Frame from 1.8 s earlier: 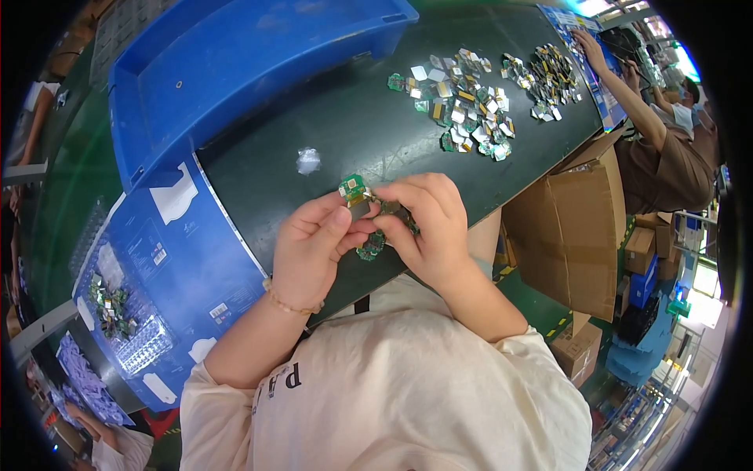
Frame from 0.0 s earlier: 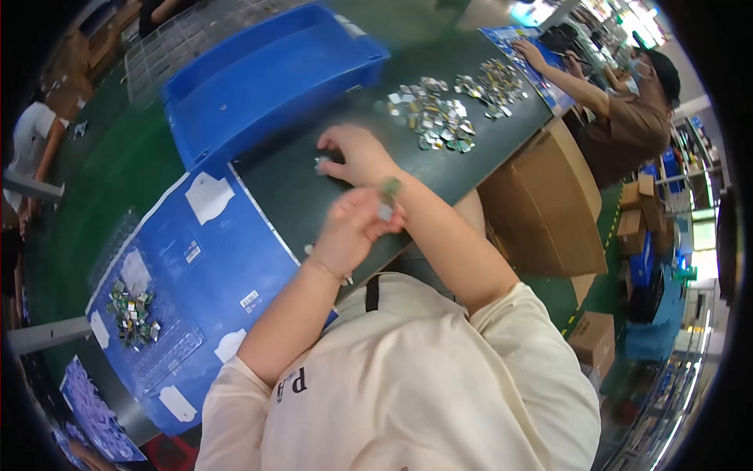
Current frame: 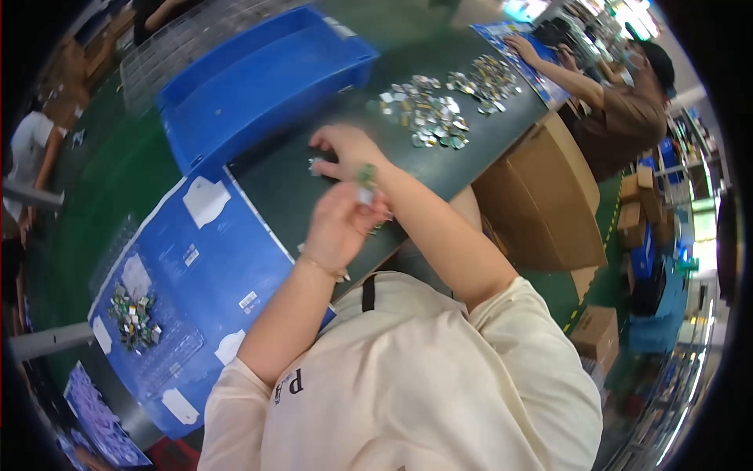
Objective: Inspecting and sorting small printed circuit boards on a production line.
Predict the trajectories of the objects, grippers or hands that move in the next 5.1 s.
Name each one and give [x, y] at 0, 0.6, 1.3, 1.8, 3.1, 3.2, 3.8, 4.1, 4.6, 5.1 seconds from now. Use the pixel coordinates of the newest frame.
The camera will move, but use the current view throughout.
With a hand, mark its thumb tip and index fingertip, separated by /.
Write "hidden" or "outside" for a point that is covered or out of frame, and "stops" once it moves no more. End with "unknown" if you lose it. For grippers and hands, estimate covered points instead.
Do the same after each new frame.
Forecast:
green circuit board with silver tabs: [366, 184] [326, 170] [368, 214] hidden hidden hidden hidden hidden hidden hidden
green circuit board with silver tabs: hidden hidden hidden [445, 144] [353, 191] [353, 192] [350, 187] [346, 184] [355, 187] [377, 190]
left hand: [350, 190]/[367, 184] [325, 172]/[339, 166] [360, 215]/[364, 209] [365, 219]/[358, 200] [356, 197]/[362, 185] [357, 197]/[364, 186] [354, 197]/[358, 185] [353, 194]/[356, 183] [363, 197]/[359, 187] [373, 211]/[371, 193]
right hand: [322, 163]/[317, 143] [380, 236]/[372, 233] [464, 158]/[463, 148] [458, 148]/[461, 139] [373, 202]/[369, 176] [374, 202]/[370, 176] [374, 201]/[375, 187] [419, 108]/[429, 109] [371, 141]/[374, 142] [381, 198]/[385, 201]

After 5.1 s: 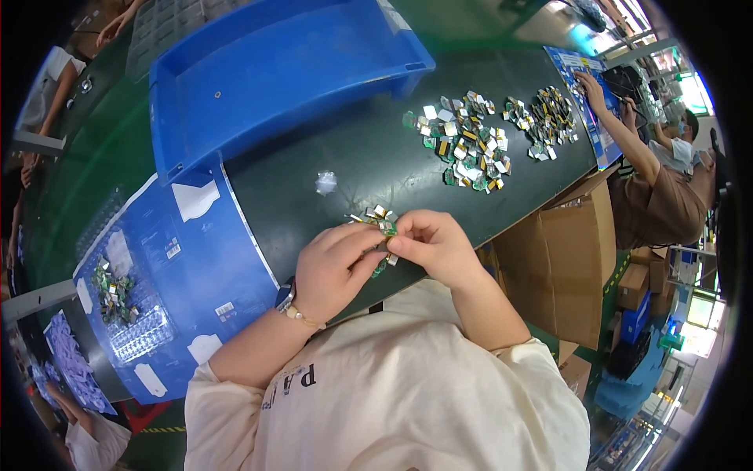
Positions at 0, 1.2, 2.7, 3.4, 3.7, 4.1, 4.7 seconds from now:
green circuit board with silver tabs: [387, 231] [384, 235] [374, 230] [376, 230] [374, 228] [372, 227] [369, 219]
left hand: [376, 254]/[380, 236] [363, 238]/[373, 236] [349, 229]/[363, 228] stops
right hand: [389, 243]/[393, 244] [386, 244]/[389, 243] [374, 237]/[379, 234] [376, 239]/[382, 234] [371, 235]/[378, 230] [371, 234]/[383, 230] [380, 230]/[383, 207]

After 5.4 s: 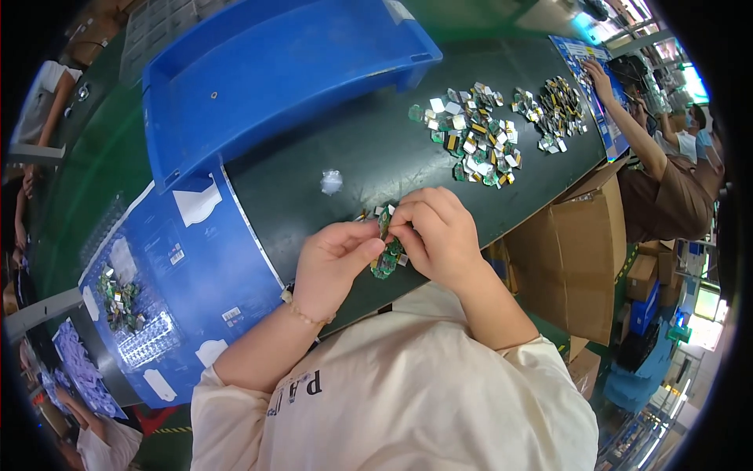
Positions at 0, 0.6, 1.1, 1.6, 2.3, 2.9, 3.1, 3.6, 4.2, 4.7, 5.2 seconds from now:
green circuit board with silver tabs: [385, 225] [366, 210] [363, 212] [372, 218] [362, 215] [338, 197] [396, 239] [400, 240] hidden hidden hidden
green circuit board with silver tabs: hidden hidden hidden hidden hidden hidden hidden hidden [452, 146] [450, 142] [421, 176]
left hand: [374, 242]/[378, 225] [358, 230]/[364, 206] [362, 233]/[364, 201] [369, 242]/[373, 213] [366, 236]/[360, 200] [347, 220]/[343, 196] [383, 253]/[394, 232] [384, 254]/[386, 244] [388, 252]/[387, 240] [383, 249]/[384, 232] [408, 274]/[412, 224]
right hand: [400, 227]/[403, 222] [384, 234]/[380, 211] [391, 235]/[384, 221] [393, 236]/[394, 233] [382, 233]/[386, 221] [383, 201]/[389, 197] [358, 171]/[364, 168] [412, 157]/[418, 145] [449, 156]/[457, 139] [452, 151]/[463, 146] [427, 179]/[434, 167]

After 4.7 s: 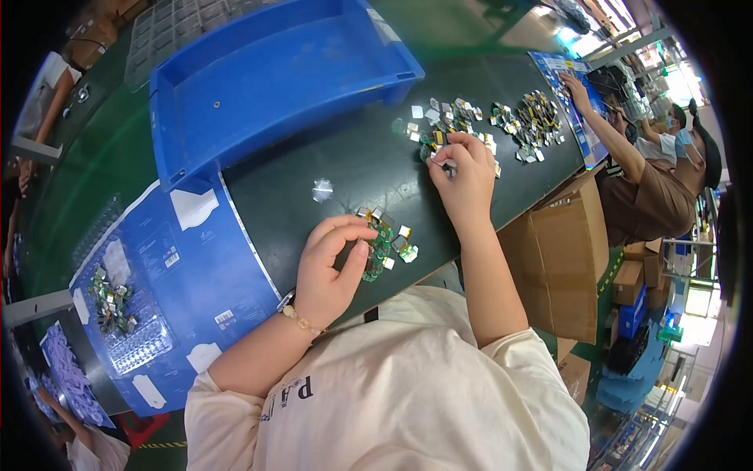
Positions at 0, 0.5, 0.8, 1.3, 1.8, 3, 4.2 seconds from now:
green circuit board with silver tabs: [432, 154] [405, 184] [346, 201] [338, 221] [343, 227] [345, 212] [368, 222]
left hand: [370, 252]/[371, 236] [394, 277]/[397, 228] [348, 228]/[360, 218] [356, 233]/[337, 192] [359, 233]/[338, 190] [343, 225]/[347, 218] [340, 234]/[361, 215]
right hand: [434, 162]/[444, 157] [411, 187]/[417, 176] [365, 228]/[359, 219] [367, 247]/[361, 226] [371, 241]/[372, 229] [361, 234]/[359, 225] [384, 207]/[361, 198]

